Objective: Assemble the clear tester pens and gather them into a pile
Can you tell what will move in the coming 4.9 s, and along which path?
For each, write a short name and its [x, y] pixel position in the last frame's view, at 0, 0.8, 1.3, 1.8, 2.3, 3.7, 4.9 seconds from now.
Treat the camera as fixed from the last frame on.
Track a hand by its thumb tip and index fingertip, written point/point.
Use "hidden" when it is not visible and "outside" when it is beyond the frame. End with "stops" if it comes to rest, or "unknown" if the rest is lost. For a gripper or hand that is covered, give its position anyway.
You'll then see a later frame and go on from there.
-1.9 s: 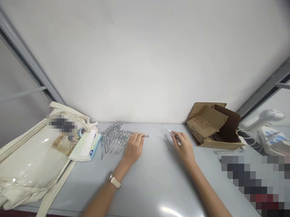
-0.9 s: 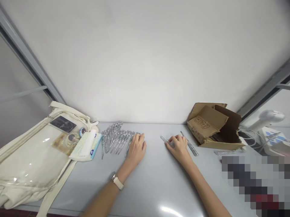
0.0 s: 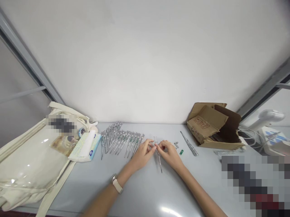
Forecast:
clear tester pen: [158, 154] [151, 150] [151, 149] [151, 150] [151, 150] [147, 146] [146, 146]
small green circuit board: [182, 152] [182, 152] [182, 152] [180, 152] [177, 152] [154, 147] [154, 147]
left hand: [154, 147]/[155, 144] [151, 153]/[153, 151] [151, 153]/[153, 152] [151, 154]/[154, 153] [152, 154]/[155, 153] [154, 148]/[154, 148] [153, 147]/[153, 147]
right hand: [156, 144]/[162, 152] [175, 140]/[179, 143] [182, 143]/[183, 144] [182, 146]/[187, 153] [179, 145]/[184, 152] [161, 142]/[159, 140] [157, 148]/[156, 147]

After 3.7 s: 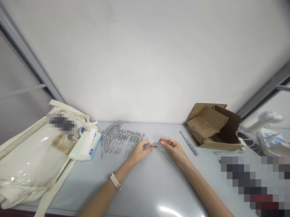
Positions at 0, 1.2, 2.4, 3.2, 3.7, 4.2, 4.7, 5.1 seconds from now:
clear tester pen: [148, 146] [147, 145] [142, 142] [144, 144] [145, 144] [143, 142] [145, 143] [146, 144]
small green circuit board: [155, 146] [155, 147] [159, 140] [155, 143] [155, 144] hidden hidden hidden
small clear pen cap: [177, 145] [177, 145] [177, 145] [177, 145] [177, 145] [177, 145] [176, 145] [162, 141]
left hand: [154, 147]/[154, 147] [154, 147]/[153, 147] [150, 142]/[152, 140] [152, 146]/[154, 141] [152, 146]/[154, 142] [149, 141]/[150, 137] [151, 144]/[154, 140] [153, 146]/[155, 142]
right hand: [161, 141]/[160, 139] [158, 148]/[157, 146] [163, 141]/[162, 139] [160, 144]/[159, 142] [159, 144]/[157, 141] [156, 149]/[157, 132] [176, 141]/[176, 144] [165, 139]/[164, 140]

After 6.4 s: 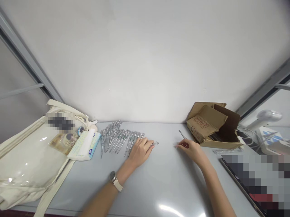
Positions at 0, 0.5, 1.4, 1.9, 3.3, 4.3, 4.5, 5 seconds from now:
clear tester pen: [146, 144] [147, 145] [147, 146] [148, 147] [155, 152] [154, 149] stops
left hand: [153, 146]/[154, 143] [153, 147]/[154, 144] [154, 148]/[155, 145] [154, 148]/[154, 146] [159, 154]/[161, 153] [159, 151]/[161, 148] [156, 146]/[159, 152] [158, 148]/[160, 150]
right hand: [177, 145]/[180, 147] [167, 148]/[166, 149] [163, 148]/[161, 149] [160, 147]/[159, 146] [164, 147]/[158, 151] [165, 144]/[161, 149] [168, 143]/[165, 148] [169, 144]/[167, 149]

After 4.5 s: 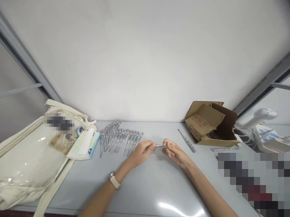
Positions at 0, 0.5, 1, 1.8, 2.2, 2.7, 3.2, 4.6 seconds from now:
clear tester pen: [187, 141] [187, 141] [187, 141] [187, 141] [187, 141] [187, 141] [187, 141] [177, 139]
clear tester pen: [153, 147] [153, 148] [152, 147] [152, 151] [152, 148] [154, 146] [154, 148] [143, 138]
left hand: [155, 145]/[158, 150] [157, 147]/[159, 148] [158, 148]/[157, 145] [158, 151]/[158, 156] [158, 152]/[157, 148] [157, 147]/[158, 143] [160, 149]/[159, 151] [146, 140]/[148, 141]
right hand: [166, 141]/[163, 147] [168, 142]/[165, 147] [165, 140]/[161, 143] [166, 148]/[163, 153] [165, 145]/[161, 146] [167, 141]/[163, 146] [167, 144]/[162, 149] [176, 139]/[173, 135]

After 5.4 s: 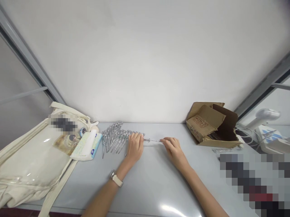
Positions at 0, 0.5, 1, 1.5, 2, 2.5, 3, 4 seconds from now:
clear tester pen: [162, 143] [162, 142] [162, 143] [161, 142] [161, 142] [161, 144] [165, 141] [172, 144]
left hand: [141, 136]/[143, 143] [141, 137]/[143, 144] [141, 137]/[141, 145] [140, 136]/[141, 145] [140, 136]/[140, 145] [142, 136]/[140, 144] [147, 139]/[144, 147] [142, 146]/[150, 144]
right hand: [166, 144]/[160, 142] [167, 145]/[160, 141] [170, 146]/[159, 141] [169, 146]/[158, 140] [170, 146]/[158, 141] [163, 145]/[157, 140] [172, 143]/[163, 139] [172, 140]/[173, 136]

